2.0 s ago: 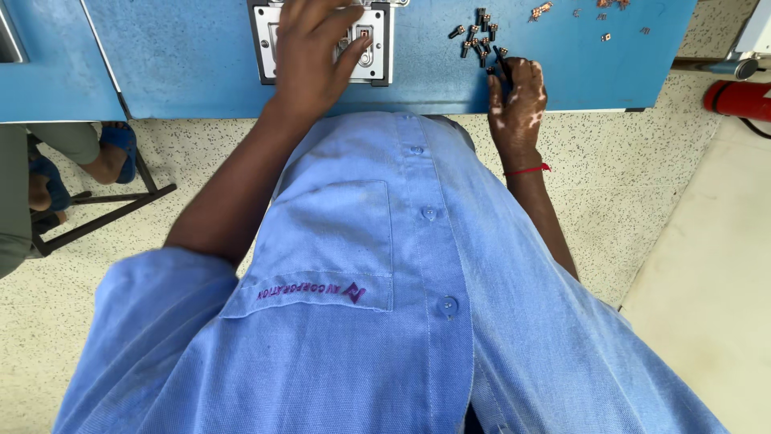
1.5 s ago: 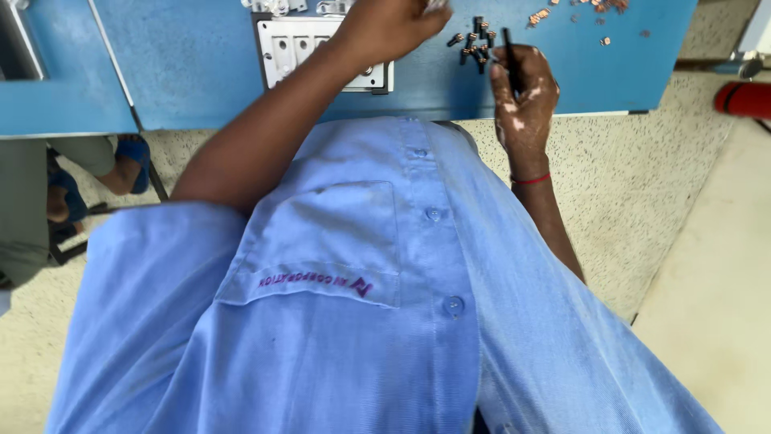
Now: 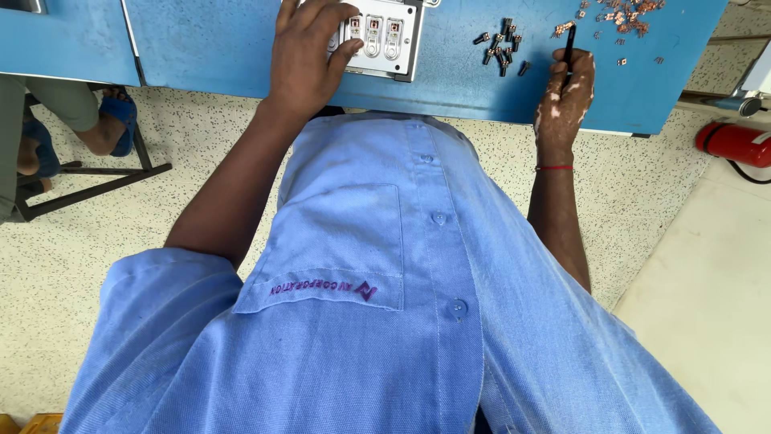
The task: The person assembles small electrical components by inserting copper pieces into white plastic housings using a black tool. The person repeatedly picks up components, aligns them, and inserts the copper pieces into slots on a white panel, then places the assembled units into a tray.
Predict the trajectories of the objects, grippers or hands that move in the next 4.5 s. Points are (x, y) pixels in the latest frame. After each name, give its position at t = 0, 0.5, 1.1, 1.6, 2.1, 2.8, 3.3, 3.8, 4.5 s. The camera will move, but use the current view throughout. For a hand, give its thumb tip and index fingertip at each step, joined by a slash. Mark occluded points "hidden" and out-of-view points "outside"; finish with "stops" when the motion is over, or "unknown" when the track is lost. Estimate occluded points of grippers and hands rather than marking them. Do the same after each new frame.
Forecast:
black tweezers: (569, 54) (529, 68) (542, 67) (496, 57) (501, 77) (563, 64) (512, 71) (526, 90) (535, 127)
white plastic housing: (354, 31) (360, 54) (360, 54) (360, 54) (360, 54) (360, 54) (360, 54) (360, 54) hidden
white plastic housing: hidden hidden (445, 27) (447, 79) (438, 77) (344, 35) (342, 40) (339, 50) hidden
right hand: (565, 58)/(557, 58) (524, 74)/(539, 67) (516, 76)/(527, 70) (478, 74)/(483, 58) (492, 73)/(493, 69) (557, 59)/(555, 56) (505, 68)/(518, 61) (517, 92)/(522, 92) (520, 119)/(524, 115)

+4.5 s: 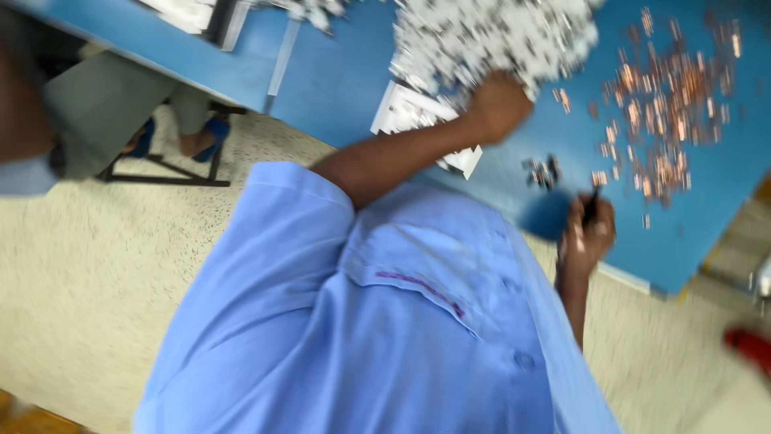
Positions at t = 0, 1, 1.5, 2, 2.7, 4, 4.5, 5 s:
black tweezers: (590, 209) (550, 194) (519, 206) (505, 222) (502, 222) (498, 225) stops
white plastic housing: hidden (497, 203) (472, 228) (464, 227) (457, 230) (454, 231) stops
left hand: (500, 113)/(503, 110) (497, 214)/(492, 203) (476, 246)/(480, 230) (470, 245)/(476, 228) (469, 248)/(473, 234) (468, 250)/(470, 234) (465, 248)/(471, 231) (461, 248)/(466, 232)
right hand: (578, 198)/(582, 196) (534, 192)/(545, 187) (503, 211)/(511, 200) (488, 225)/(494, 214) (485, 227)/(492, 216) (480, 228)/(488, 217) stops

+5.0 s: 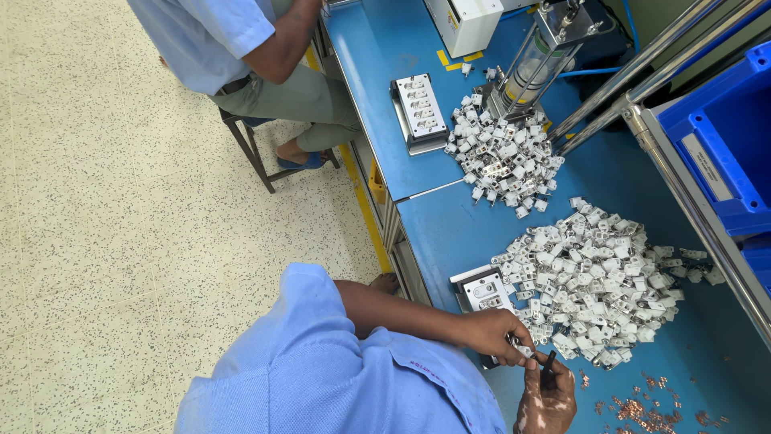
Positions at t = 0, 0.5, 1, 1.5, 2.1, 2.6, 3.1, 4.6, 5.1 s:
black tweezers: (547, 369) (588, 360) (632, 361) (615, 353) outside (586, 432) outside outside (617, 324)
white five-slot jig plate: (489, 300) (489, 300) (489, 300) (489, 300) (489, 300) (538, 268) (494, 179) (463, 135) (463, 135)
white plastic housing: hidden hidden hidden hidden (539, 294) (512, 279) (478, 187) (467, 146) (467, 146)
white plastic housing: hidden hidden hidden hidden (533, 282) (508, 266) (475, 175) (465, 135) (465, 135)
white plastic housing: (489, 303) (489, 303) (489, 303) (489, 303) (489, 303) (546, 258) (502, 169) (464, 123) (464, 123)
white plastic housing: (522, 348) (532, 327) (538, 315) (527, 305) (495, 254) (481, 241) (449, 145) (443, 109) (443, 109)
left hand: (528, 369)/(529, 360) (536, 345)/(548, 332) (564, 334)/(575, 329) (553, 317)/(568, 311) (519, 267)/(533, 255) (489, 277)/(487, 277) (461, 171)/(467, 172) (546, 208)/(539, 206) (532, 210)/(527, 208)
right hand: (531, 362)/(541, 358) (579, 355)/(578, 345) (635, 363)/(635, 359) (612, 351)/(608, 346) outside/(602, 433) (594, 428)/(587, 425) outside/(576, 433) outside (607, 328)/(627, 329)

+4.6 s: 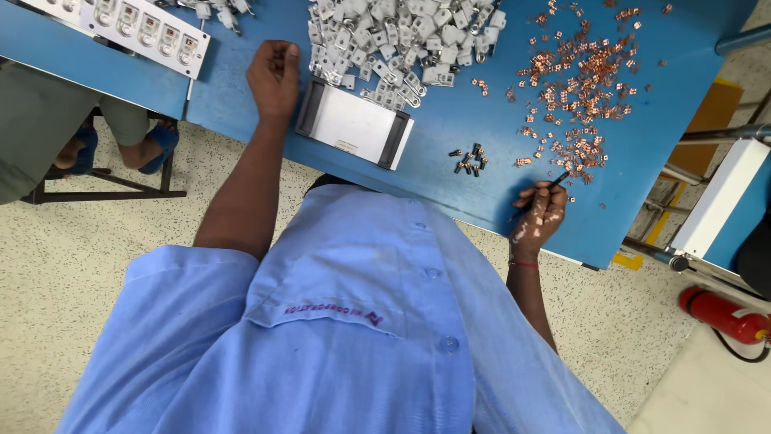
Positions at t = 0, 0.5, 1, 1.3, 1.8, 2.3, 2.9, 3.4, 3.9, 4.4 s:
black tweezers: (547, 190) (474, 78) (461, 153) (482, 186) (528, 147) (516, 150) (506, 169) (508, 188) (501, 218) (503, 222)
white five-slot jig plate: hidden hidden hidden hidden hidden hidden (181, 126) (164, 142) (217, 217) (327, 191)
left hand: (294, 44)/(292, 49) (287, 62)/(283, 64) (269, 124)/(265, 122) (297, 128)/(296, 126) (306, 81)/(298, 85) (312, 81)/(307, 78) (320, 147)/(320, 135) (194, 166)/(211, 133) (227, 166)/(230, 161) (324, 190)/(330, 191)
right hand: (545, 186)/(538, 186) (470, 93)/(485, 74) (459, 165)/(462, 160) (472, 178)/(479, 179) (523, 146)/(521, 149) (509, 154)/(510, 150) (497, 168)/(503, 167) (505, 192)/(508, 193) (500, 219)/(504, 222) (499, 216)/(503, 217)

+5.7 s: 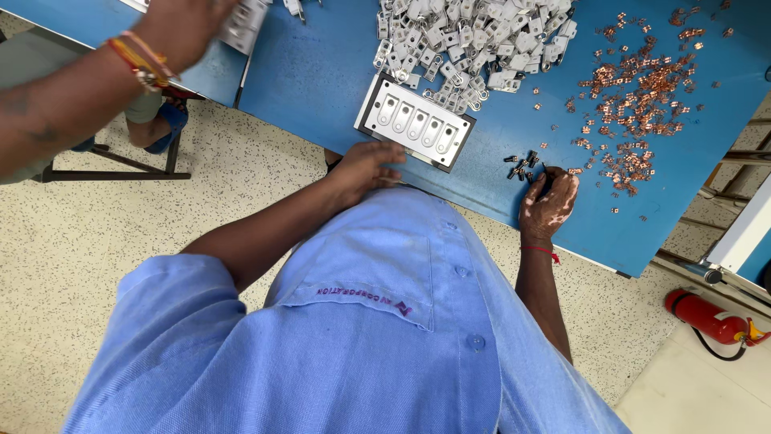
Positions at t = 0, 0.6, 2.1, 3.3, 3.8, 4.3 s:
black tweezers: (546, 182) (550, 185) (498, 133) (516, 135) (518, 134) (526, 137)
white plastic housing: hidden (391, 49) (457, 125) stops
left hand: (399, 153)/(401, 153) (388, 56)/(393, 38) (471, 139)/(479, 123) stops
right hand: (545, 176)/(550, 172) (549, 176)/(553, 174) (477, 128)/(484, 115) (515, 135)/(514, 130) (519, 135)/(518, 130) (513, 136)/(510, 131)

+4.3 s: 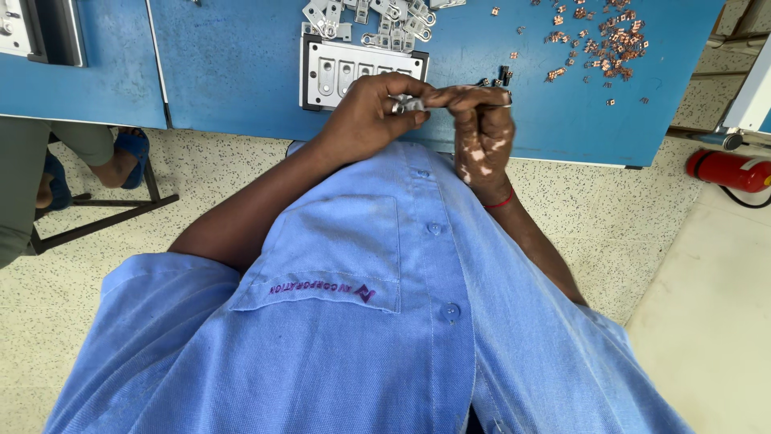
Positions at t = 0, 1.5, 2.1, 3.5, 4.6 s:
black tweezers: (472, 104) (527, 94) (470, 81) (466, 94) (503, 90)
white plastic housing: (408, 105) (395, 74) stops
white plastic housing: hidden hidden (423, 78) (410, 88) (376, 71)
left hand: (420, 119)/(429, 98) (395, 26)/(408, 10) (425, 93)/(429, 73) (412, 104)/(414, 79) unknown
right hand: (459, 105)/(455, 101) (520, 87)/(522, 90) (445, 83)/(449, 73) (465, 95)/(461, 90) (498, 90)/(507, 87)

